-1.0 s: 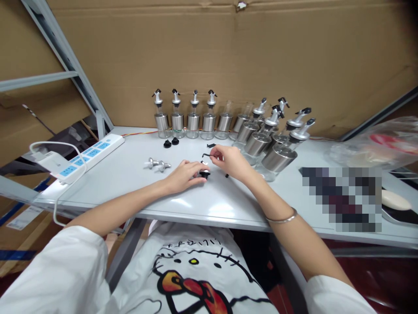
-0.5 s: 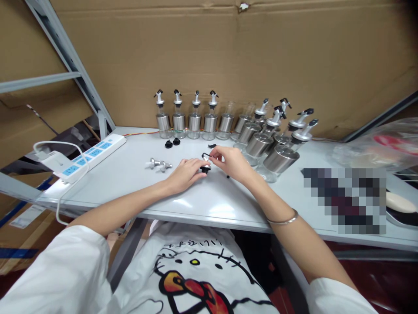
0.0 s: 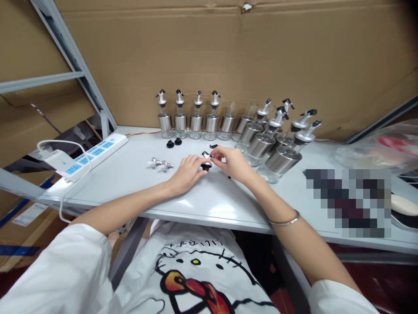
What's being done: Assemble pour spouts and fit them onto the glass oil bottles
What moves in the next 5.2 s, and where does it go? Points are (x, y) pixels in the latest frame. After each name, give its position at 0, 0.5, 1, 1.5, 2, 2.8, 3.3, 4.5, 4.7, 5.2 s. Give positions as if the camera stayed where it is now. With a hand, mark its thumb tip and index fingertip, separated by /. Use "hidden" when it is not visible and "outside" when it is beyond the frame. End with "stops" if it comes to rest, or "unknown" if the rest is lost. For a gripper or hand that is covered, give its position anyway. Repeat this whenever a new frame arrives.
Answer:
silver pour spout with black stopper: (206, 163) (205, 163) (204, 160) (206, 164) (205, 165) (204, 164) (204, 164) (236, 142) (249, 142) (254, 141)
left hand: (206, 171)/(210, 162) (205, 169)/(209, 161) (202, 167)/(205, 159) (207, 173)/(209, 165) (207, 173)/(208, 165) (206, 173)/(208, 164) (206, 171)/(209, 163) (218, 123)/(215, 112) (234, 114)/(232, 95) (234, 111)/(237, 95)
right hand: (213, 160)/(211, 159) (212, 160)/(210, 159) (205, 166)/(206, 158) (203, 170)/(214, 170) (203, 167)/(213, 172) (203, 167)/(212, 172) (204, 166)/(214, 173) (228, 138)/(224, 145) (238, 136)/(235, 144) (241, 141)/(239, 141)

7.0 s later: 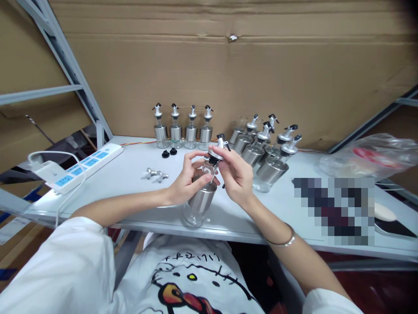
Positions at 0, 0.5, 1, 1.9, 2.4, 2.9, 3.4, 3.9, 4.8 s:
black spout lever: (221, 136) (215, 142) (217, 139) (216, 142) (214, 145) (203, 136) (209, 138) (242, 99) (229, 109)
silver pour spout with black stopper: (217, 152) (212, 155) (216, 153) (214, 153) (213, 156) (202, 147) (207, 147) (238, 109) (226, 116)
glass oil bottle with steel sleeve: (201, 197) (201, 192) (202, 192) (205, 193) (204, 197) (201, 184) (206, 183) (238, 152) (221, 137)
left hand: (211, 177)/(205, 158) (212, 196)/(203, 160) unknown
right hand: (222, 163)/(211, 150) (204, 179)/(204, 156) (205, 177)/(211, 155) (210, 164)/(212, 154) (209, 165)/(210, 159) (206, 166)/(216, 146) (204, 163)/(212, 152) (232, 125)/(224, 120) (217, 141)/(215, 136)

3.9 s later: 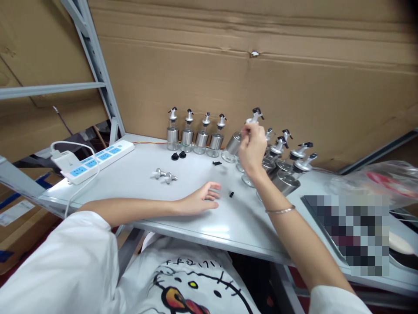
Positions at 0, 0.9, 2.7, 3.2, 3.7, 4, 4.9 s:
black spout lever: (259, 112) (244, 119) stops
silver pour spout with black stopper: (255, 120) (241, 126) stops
glass oil bottle with steel sleeve: (250, 162) (233, 146) stops
silver pour spout: (169, 177) (169, 177) (169, 177) (175, 176) (180, 176) (200, 179) (209, 178)
left hand: (219, 207)/(221, 189) (217, 212)/(222, 209) (222, 229)/(236, 203) (191, 173)/(194, 172) (177, 177)/(182, 176) (204, 180)/(208, 175) (215, 188)/(211, 166)
right hand: (247, 135)/(239, 130) (228, 149)/(226, 144) (191, 211)/(185, 187) (187, 211)/(187, 186) unknown

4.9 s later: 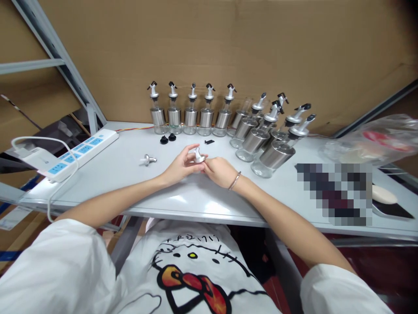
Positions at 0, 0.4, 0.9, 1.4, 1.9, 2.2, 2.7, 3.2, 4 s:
silver pour spout: (198, 157) (198, 163) (197, 163) (203, 168) stops
small black spout tip: hidden hidden hidden hidden (225, 170) (225, 171) (220, 158) (208, 157) (208, 160)
left hand: (205, 167)/(200, 145) (205, 182)/(209, 162) (204, 175)/(204, 164) (208, 184)/(208, 172) (207, 180)/(210, 170) (207, 180)/(210, 170) (207, 180)/(209, 170) (206, 180)/(209, 171) (207, 184)/(210, 174)
right hand: (200, 165)/(202, 173) (193, 169)/(202, 182) (202, 162)/(218, 175) (203, 157)/(211, 168) (223, 161)/(221, 164) (231, 172)/(225, 170) (222, 160)/(221, 160) (211, 158)/(206, 159) (207, 158)/(207, 163)

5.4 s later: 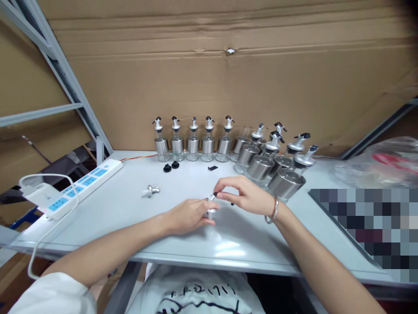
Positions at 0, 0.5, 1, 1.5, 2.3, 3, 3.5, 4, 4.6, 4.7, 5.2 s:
silver pour spout: (211, 206) (211, 206) (209, 206) (209, 207) (210, 208) (208, 194) (208, 194) (209, 185) (212, 183) (209, 188) (207, 191)
black rubber stopper: (167, 167) (167, 167) (167, 167) (167, 167) (167, 167) (181, 175) (193, 182) (201, 189) (197, 188) (199, 192) (200, 193)
left hand: (215, 223)/(217, 210) (215, 225)/(216, 211) (215, 224)/(215, 210) (213, 223)/(213, 211) (212, 222)/(215, 210) (172, 166)/(173, 159) (189, 188)/(189, 181) (196, 194)/(197, 188) (197, 196)/(193, 188) (198, 200)/(194, 191) (199, 200)/(198, 193)
right hand: (215, 194)/(215, 198) (214, 196)/(214, 202) (214, 195)/(215, 202) (212, 196)/(218, 205) (205, 197)/(219, 207) (212, 187)/(216, 198) (212, 189)/(208, 192) (211, 187)/(211, 185) (216, 188)/(215, 185) (214, 192)/(213, 189) (209, 195)/(207, 195)

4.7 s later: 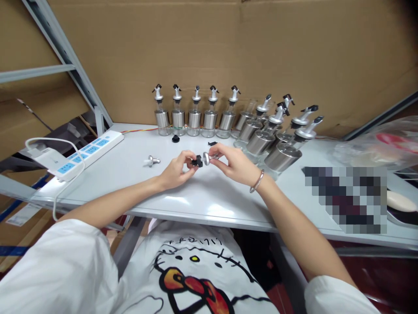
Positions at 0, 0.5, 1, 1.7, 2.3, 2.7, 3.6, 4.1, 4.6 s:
silver pour spout: (206, 158) (204, 162) (201, 162) (196, 165) (198, 170) (198, 171) (195, 174) (197, 164) (203, 160)
black rubber stopper: (197, 161) (198, 163) (196, 162) (190, 163) (193, 169) (192, 170) (191, 172) (193, 165) (200, 164)
left hand: (196, 168)/(193, 161) (196, 169)/(196, 162) (196, 165)/(192, 169) (193, 154)/(186, 169) (194, 169)/(191, 173) (195, 173)/(190, 173) (194, 173)/(188, 176) (195, 171)/(182, 174) (193, 170)/(190, 172)
right hand: (211, 161)/(210, 159) (207, 165)/(204, 165) (203, 165)/(204, 163) (200, 168)/(201, 170) (197, 174)/(204, 180) (197, 173)/(201, 181) (196, 175)/(205, 182) (200, 168)/(198, 167) (200, 171)/(192, 161)

